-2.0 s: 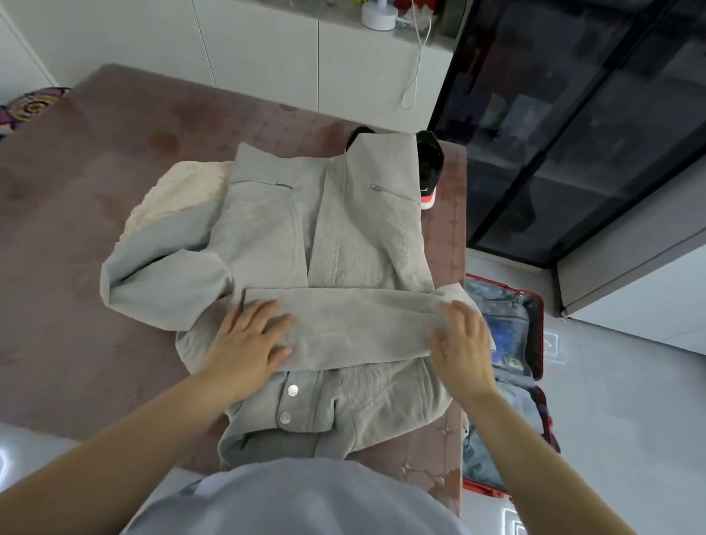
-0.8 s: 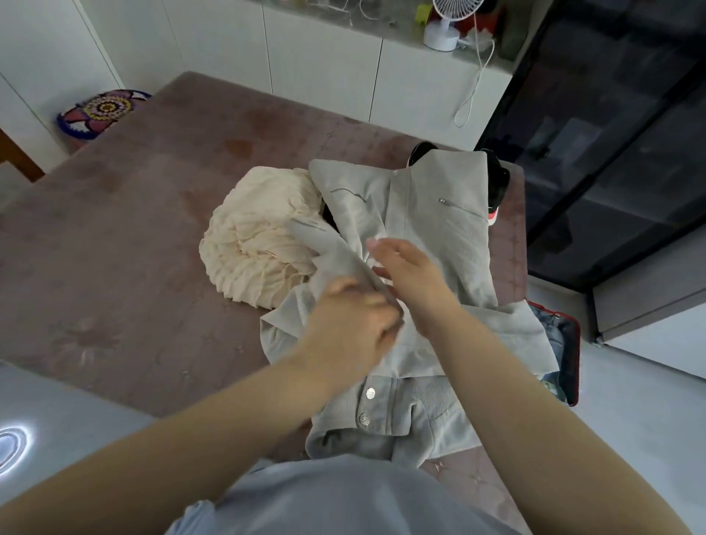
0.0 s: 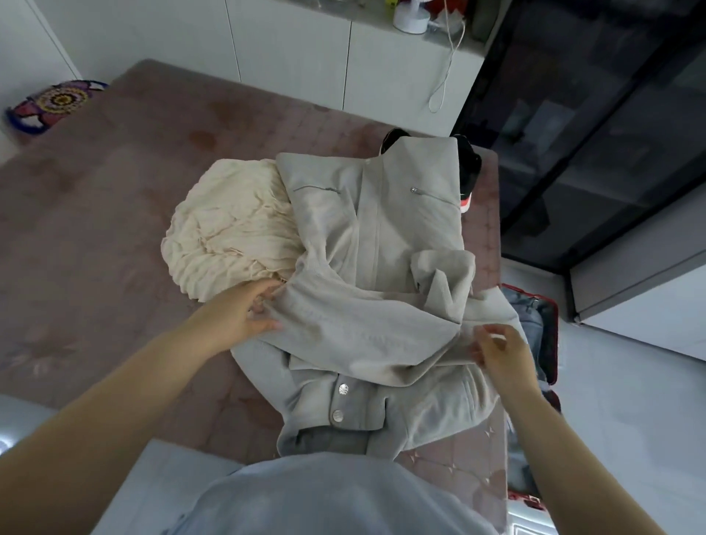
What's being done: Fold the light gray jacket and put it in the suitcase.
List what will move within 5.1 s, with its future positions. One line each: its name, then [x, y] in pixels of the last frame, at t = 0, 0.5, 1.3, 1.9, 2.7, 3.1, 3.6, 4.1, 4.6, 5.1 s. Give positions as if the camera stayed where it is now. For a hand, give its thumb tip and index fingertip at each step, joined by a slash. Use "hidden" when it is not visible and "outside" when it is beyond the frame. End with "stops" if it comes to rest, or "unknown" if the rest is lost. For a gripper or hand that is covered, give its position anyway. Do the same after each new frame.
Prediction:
light gray jacket: [373, 303] [375, 302] [362, 303] [345, 312] [376, 287] [365, 358] [377, 283] [376, 289] [398, 324] [429, 327]
left hand: [283, 322]/[284, 281] [286, 280]/[278, 290] [216, 339]/[230, 331] [204, 412]/[236, 361] unknown
right hand: [475, 327]/[479, 330] [458, 286]/[470, 281] [539, 305]/[542, 306] [497, 409]/[449, 355] [518, 373]/[496, 357] [537, 394]/[553, 420] [446, 340]/[449, 321] [466, 401]/[454, 342] [528, 442]/[547, 421] [543, 384]/[554, 361]

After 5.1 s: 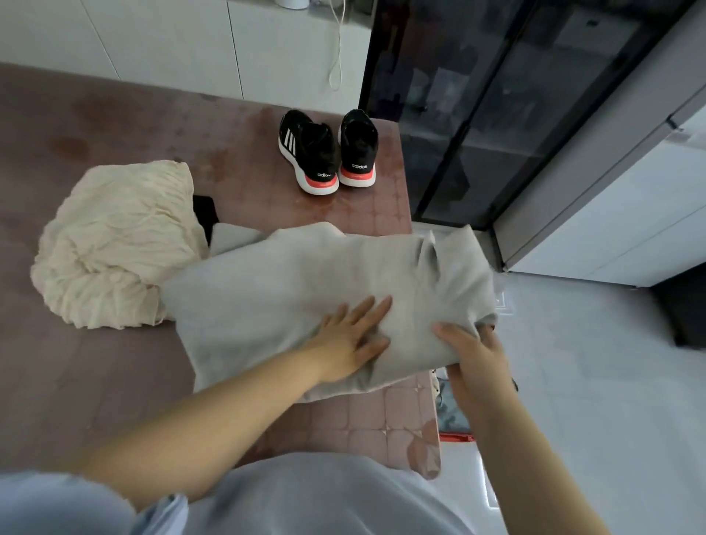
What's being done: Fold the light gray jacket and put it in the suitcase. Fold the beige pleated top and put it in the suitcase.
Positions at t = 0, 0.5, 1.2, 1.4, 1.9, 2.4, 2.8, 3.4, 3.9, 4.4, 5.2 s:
light gray jacket: [331, 298] [295, 320] [298, 321] [289, 327] [285, 337] [445, 358] [541, 361] [476, 373] [472, 371] [477, 375] [477, 375]
left hand: [384, 336]/[388, 297] [227, 250]/[243, 262] [267, 291]/[215, 278] [273, 296]/[229, 289] [274, 293]/[217, 281] [409, 326]/[383, 327] [517, 326]/[495, 323] [456, 343]/[443, 346] [459, 346]/[444, 348] [480, 373]/[471, 356] [448, 377]/[424, 343]
right hand: [435, 325]/[444, 302] [255, 399]/[202, 356] [270, 383]/[279, 340] [309, 352]/[328, 318] [319, 396]/[327, 387] [504, 392]/[493, 370] [574, 418]/[562, 404] [492, 403]/[488, 405] [474, 396]/[477, 369] [499, 389]/[500, 371] [482, 379]/[474, 343]

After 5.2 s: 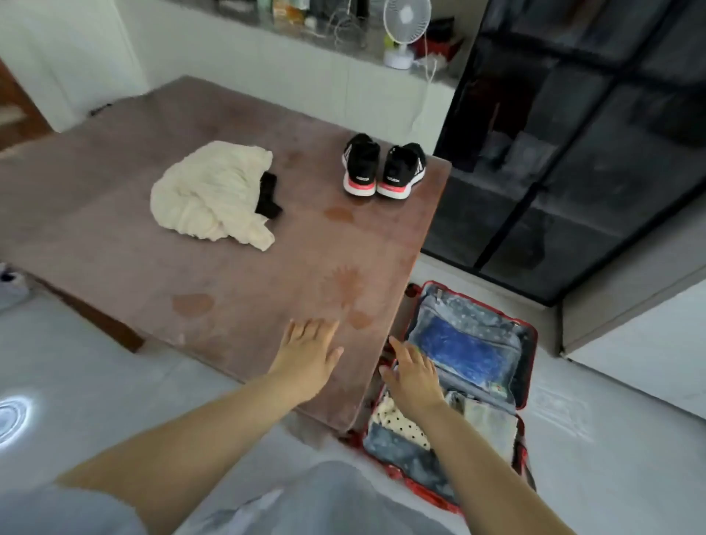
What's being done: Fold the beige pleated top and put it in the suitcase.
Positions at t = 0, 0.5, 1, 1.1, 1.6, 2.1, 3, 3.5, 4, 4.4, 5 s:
beige pleated top with black collar: [215, 193] [215, 193] [181, 216] [188, 212] [201, 214] [232, 262] [232, 289] [245, 264] [259, 282] [252, 275] [251, 266]
left hand: [340, 341]/[335, 310] [230, 299]/[221, 268] [178, 181]/[182, 159] [178, 164]/[186, 145] [195, 166]/[198, 171] [137, 227]/[127, 225] [226, 207]/[227, 207] [201, 125]/[196, 122] [185, 208]/[160, 187] [133, 147]/[138, 146] [162, 219]/[170, 216]
right hand: [380, 363]/[390, 333] [269, 306]/[276, 273] [219, 237]/[234, 238] [216, 214]/[230, 221] [261, 214]/[255, 211] [340, 255]/[336, 249] [296, 237]/[304, 234] [336, 175]/[345, 183] [291, 229]/[315, 225] [360, 208]/[371, 201] [291, 264]/[291, 253]

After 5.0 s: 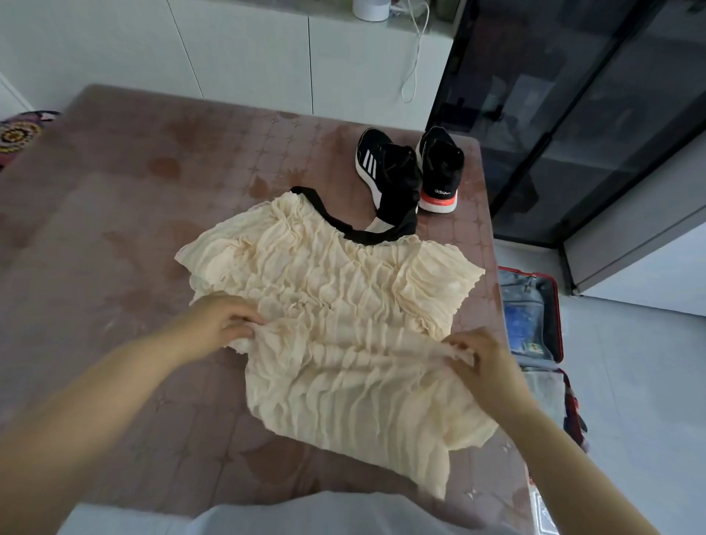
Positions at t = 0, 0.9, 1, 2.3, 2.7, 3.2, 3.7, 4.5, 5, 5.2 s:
beige pleated top with black collar: [342, 331] [327, 354] [326, 355] [330, 352] [324, 354] [326, 354] [343, 313] [346, 339] [349, 341] [341, 342]
left hand: [256, 330]/[271, 328] [170, 419]/[193, 419] [187, 384]/[208, 384] [217, 247]/[203, 247] [290, 263]/[288, 240] [271, 211]/[250, 213] [274, 132]/[274, 133] [209, 328]/[220, 296] [242, 363]/[247, 364] [182, 400]/[191, 401]
right hand: [446, 357]/[441, 342] [408, 448]/[414, 452] [418, 390]/[420, 396] [389, 345]/[389, 311] [394, 324]/[389, 302] [438, 253]/[462, 246] [458, 179]/[458, 171] [466, 382]/[453, 348] [353, 401]/[341, 380] [417, 351]/[413, 330]

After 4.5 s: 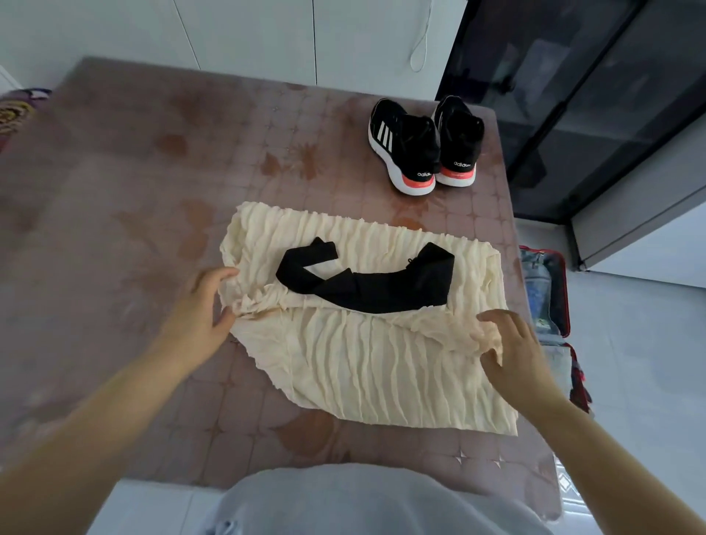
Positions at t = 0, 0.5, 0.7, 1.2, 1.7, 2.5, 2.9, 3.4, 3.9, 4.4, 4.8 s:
beige pleated top with black collar: [370, 314] [373, 316] [366, 317] [358, 317] [362, 311] [354, 322] [360, 322] [332, 322] [282, 309] [285, 307] [303, 324]
left hand: [229, 307]/[238, 274] [266, 340]/[271, 342] [208, 378]/[218, 379] [300, 284]/[284, 242] [261, 374]/[294, 358] [247, 319]/[215, 297] [261, 317]/[239, 269] [346, 230]/[352, 239] [224, 278]/[196, 241] [238, 414]/[253, 346] [250, 412]/[264, 373]
right hand: [490, 353]/[476, 320] [379, 374]/[366, 354] [441, 324]/[436, 303] [421, 298]/[432, 286] [439, 391]/[423, 379] [472, 349]/[515, 343] [466, 353]/[485, 352] [378, 300]/[385, 254] [312, 376]/[291, 354] [352, 393]/[321, 385] [381, 392]/[356, 390]

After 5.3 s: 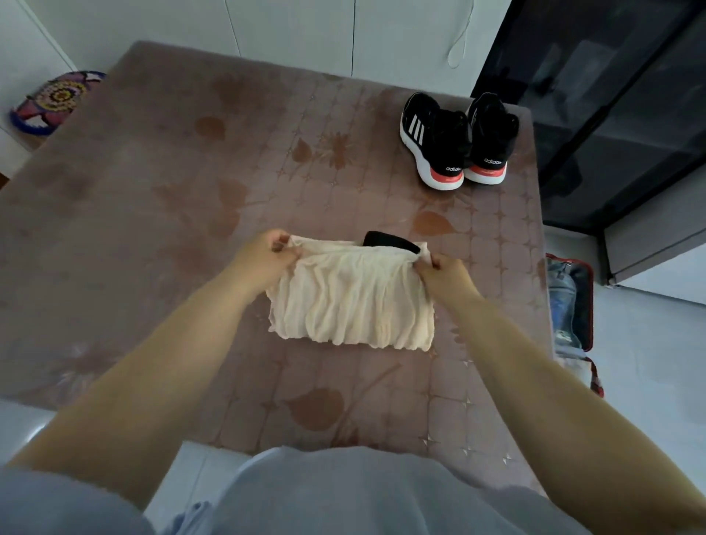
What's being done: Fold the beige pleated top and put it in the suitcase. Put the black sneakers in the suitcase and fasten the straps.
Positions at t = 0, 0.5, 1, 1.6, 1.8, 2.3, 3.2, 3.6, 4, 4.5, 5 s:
beige pleated top with black collar: [351, 295] [353, 294] [338, 295] [597, 396] [574, 433] [478, 394] [484, 388] [489, 391] stops
black sneaker with white stripes: [434, 141] [434, 141] [434, 141] [434, 141] [434, 141] [434, 141] [434, 141] [434, 141] [463, 140] [431, 134] [432, 155]
black sneaker with white stripes: [491, 138] [491, 138] [491, 138] [491, 138] [491, 138] [491, 138] [491, 138] [491, 138] [491, 138] [515, 119] [538, 148]
left hand: [303, 246]/[303, 245] [323, 258]/[277, 247] [319, 267]/[303, 284] [640, 369]/[618, 388] [593, 395]/[567, 407] [482, 368]/[465, 372] [496, 387]/[489, 369] [604, 298]/[581, 263] [526, 169]/[484, 136] [478, 152]/[442, 130] [467, 170]/[448, 148]
right hand: [417, 260]/[421, 283] [432, 267]/[425, 286] [388, 284]/[416, 295] outside [682, 432]/[672, 438] [526, 387]/[532, 394] [521, 393]/[522, 373] [619, 299]/[614, 272] [562, 193]/[573, 168] [483, 148]/[526, 125] [541, 171]/[555, 143]

